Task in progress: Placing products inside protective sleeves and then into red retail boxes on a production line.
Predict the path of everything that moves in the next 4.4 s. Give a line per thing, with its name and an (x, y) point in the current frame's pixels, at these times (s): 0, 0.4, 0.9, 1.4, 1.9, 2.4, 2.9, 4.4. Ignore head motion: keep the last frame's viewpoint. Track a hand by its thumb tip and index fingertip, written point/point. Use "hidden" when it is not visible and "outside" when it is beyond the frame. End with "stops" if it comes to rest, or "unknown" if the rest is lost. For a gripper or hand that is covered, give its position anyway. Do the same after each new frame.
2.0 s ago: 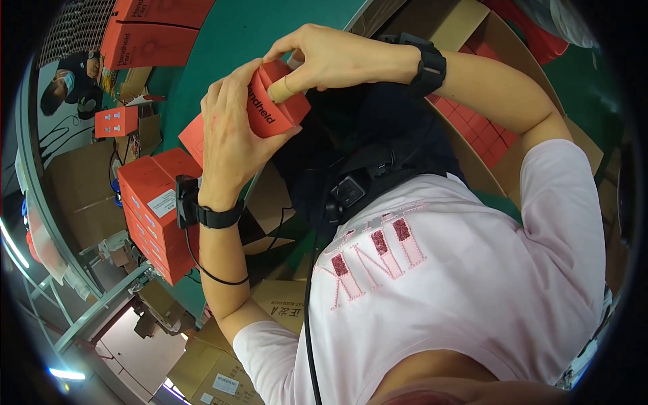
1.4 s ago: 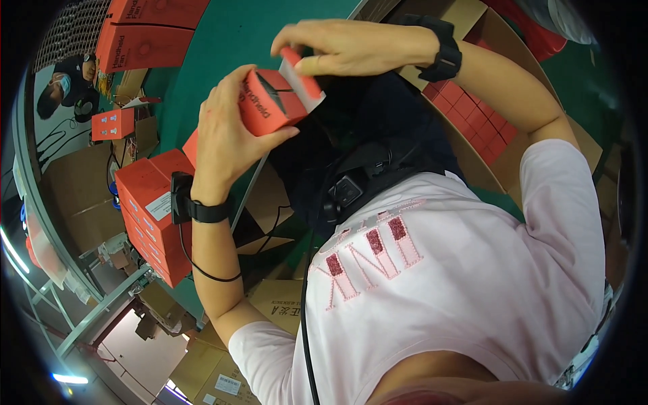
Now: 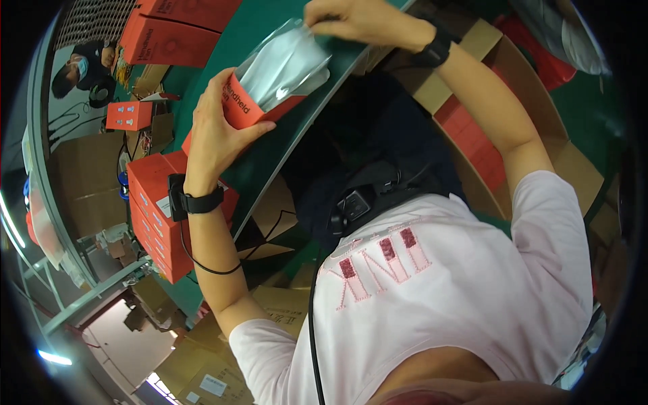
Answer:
red Handheld Fan box: (235, 113) (216, 132) (213, 138) stops
gray handheld fan in white sleeve: (283, 67) (294, 51) (229, 53) (226, 125) (215, 135) (241, 121) (250, 126) (239, 99)
clear plastic tray: (292, 63) (266, 71) stops
left hand: (272, 128)/(237, 72) (304, 82)/(249, 37) (286, 50)/(190, 28) (149, 138)/(168, 107) (144, 146)/(161, 118) (134, 167)/(155, 104) (176, 121)/(190, 90) (274, 113)/(222, 96)
right hand: (311, 39)/(304, 33) (300, 22)/(303, 17) (206, 60)/(200, 41) (297, 88)/(270, 57) (272, 144)/(244, 108) (299, 140)/(293, 139) (307, 149)/(308, 155) (326, 116)/(312, 69)

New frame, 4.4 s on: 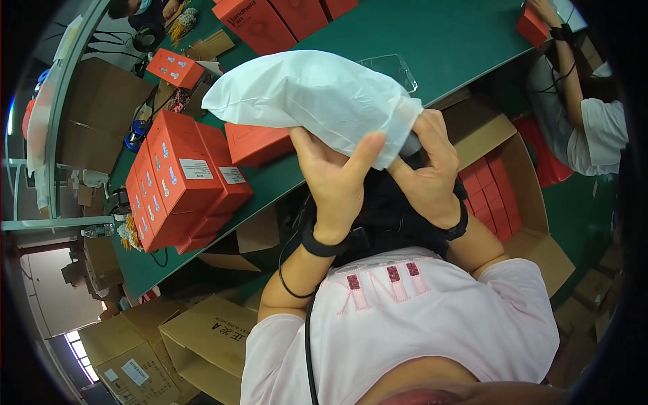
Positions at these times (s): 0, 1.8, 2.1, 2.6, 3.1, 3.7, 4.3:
red Handheld Fan box: (261, 140) (261, 140) (261, 140) (277, 118) (279, 121) (271, 116) (286, 110)
gray handheld fan in white sleeve: (319, 99) (436, 259) (415, 188) (363, 87) (361, 84) (360, 89) (357, 78)
clear plastic tray: (385, 73) (385, 73) (385, 73) (385, 73) (385, 73) (363, 90) (363, 78)
left hand: (353, 124)/(303, 89) (383, 232)/(408, 209) (367, 180)/(389, 145) (343, 123)/(297, 56) (339, 122)/(325, 71) (350, 120)/(331, 83) (324, 130)/(301, 72)
right hand: (382, 146)/(395, 105) (397, 192)/(384, 200) (423, 213)/(374, 167) (353, 81)/(349, 60) (342, 54)/(353, 48) (372, 68)/(376, 60) (393, 98)/(385, 69)

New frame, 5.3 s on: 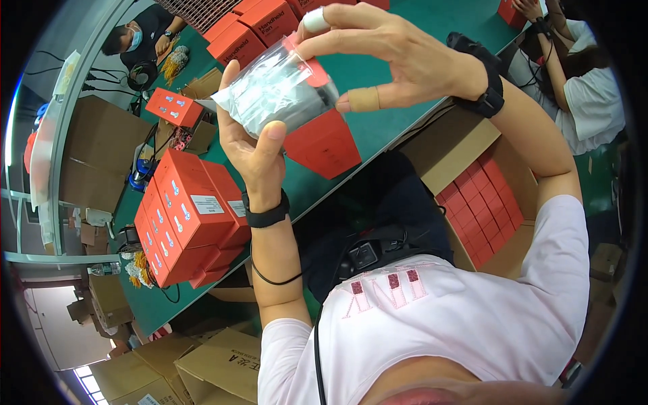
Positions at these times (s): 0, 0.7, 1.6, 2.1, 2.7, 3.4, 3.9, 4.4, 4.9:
red Handheld Fan box: (316, 132) (314, 139) (297, 147) (292, 145) (290, 151) (290, 140) (293, 133) (180, 145) (264, 85)
clear plastic tray: (278, 89) (284, 154) (276, 170) (264, 168) (263, 179) hidden hidden hidden hidden
left hand: (281, 119)/(229, 67) (312, 125)/(287, 105) (335, 169)/(278, 148) (342, 160)/(277, 126) (343, 155)/(288, 122) (359, 152)/(268, 127) (353, 142)/(252, 133) (332, 188)/(253, 183) (326, 197)/(317, 185)
right hand: (339, 90)/(301, 46) (320, 120)/(312, 49) (314, 147)/(301, 74) (294, 161)/(281, 75) (313, 140)/(283, 107) (313, 165)/(285, 141) (305, 143)/(279, 61) (216, 134)/(182, 93) (277, 85)/(254, 54)

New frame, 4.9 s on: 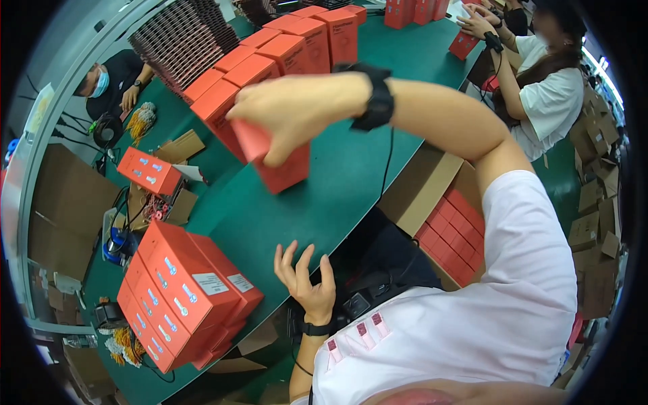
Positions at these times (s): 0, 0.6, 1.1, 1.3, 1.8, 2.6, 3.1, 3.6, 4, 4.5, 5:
red Handheld Fan box: (275, 152) (362, 47) (339, 140) (339, 140) hidden hidden hidden hidden hidden hidden hidden
red Handheld Fan box: (189, 271) (189, 271) (189, 271) (195, 278) (382, 242) (331, 206) (336, 212) (344, 220) (330, 219) (340, 229) (350, 238)
left hand: (323, 258)/(312, 248) (334, 240)/(325, 234) (301, 303)/(245, 319) (262, 293)/(194, 331) (371, 252)/(365, 180) (351, 226)/(326, 164) (356, 231)/(344, 181) (352, 244)/(356, 189) (342, 242)/(336, 192) (353, 253)/(353, 202) (357, 263)/(369, 205)
right hand: (274, 150)/(245, 116) (372, 34)/(339, 10) (150, 227)/(163, 208) (153, 223)/(167, 217) (328, 236)/(288, 232) (375, 174)/(361, 162) (357, 203)/(343, 190) (366, 217)/(349, 189) (372, 196)/(355, 172) (360, 232)/(346, 204) (376, 238)/(355, 218)

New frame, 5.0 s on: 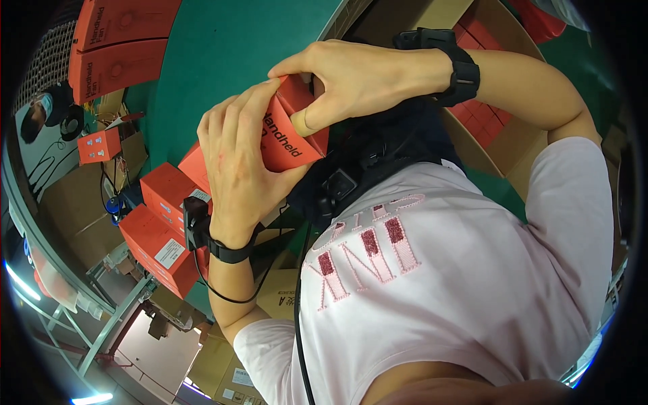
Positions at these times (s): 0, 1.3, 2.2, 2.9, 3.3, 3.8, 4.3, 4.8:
red Handheld Fan box: (268, 132) (203, 116) (209, 114) (170, 163) (148, 228) stops
gray handheld fan in white sleeve: hidden hidden (244, 81) (246, 34) (199, 72) (146, 130) (161, 142) (181, 122)
clear plastic tray: hidden (232, 100) (244, 86) (205, 59) stops
left hand: (298, 152)/(274, 82) (256, 132)/(179, 74) (254, 126)/(192, 72) (258, 57)/(201, 32) (241, 43)/(167, 25) (87, 196)/(90, 151) (109, 173)/(115, 130) (118, 181)/(132, 121)
right hand: (300, 127)/(286, 89) (266, 89)/(243, 87) (266, 81)/(259, 72) (241, 5)/(233, 5) (162, 79)/(158, 64) (224, 20)/(197, 7) (221, 143)/(205, 106) (243, 131)/(221, 102)

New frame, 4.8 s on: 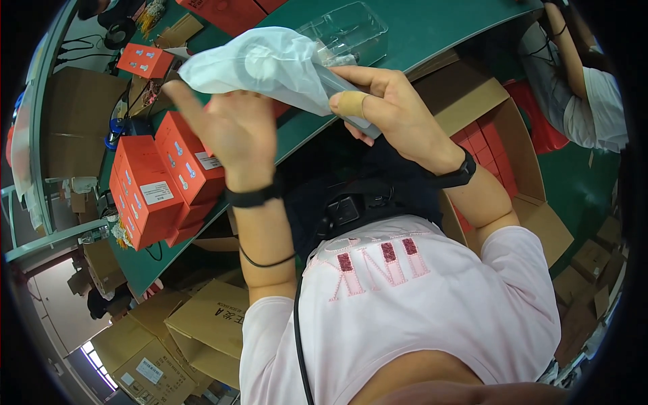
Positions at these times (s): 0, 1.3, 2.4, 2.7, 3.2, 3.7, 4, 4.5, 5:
red Handheld Fan box: (275, 105) (275, 105) (275, 105) (275, 105) (275, 105) (275, 105) (275, 105) (246, 104) (247, 106)
gray handheld fan in white sleeve: (278, 71) (274, 88) (317, 8) (311, 35) (277, 49) (408, 207) (362, 114) (319, 47) (324, 55)
left hand: (172, 83)/(218, 47) (193, 57)/(225, 32) (380, 40)/(350, 20) (315, 29)/(336, 14) (273, 30)/(295, 15) (357, 180)/(382, 161) (322, 126)/(325, 92) (313, 94)/(252, 43) (311, 97)/(276, 43)
right hand: (331, 105)/(312, 80) (339, 128)/(315, 92) (355, 79)/(374, 35) (352, 91)/(372, 19) (355, 89)/(339, 30) (381, 142)/(363, 146) (382, 135)/(334, 88) (334, 50)/(300, 42) (306, 35)/(298, 25)

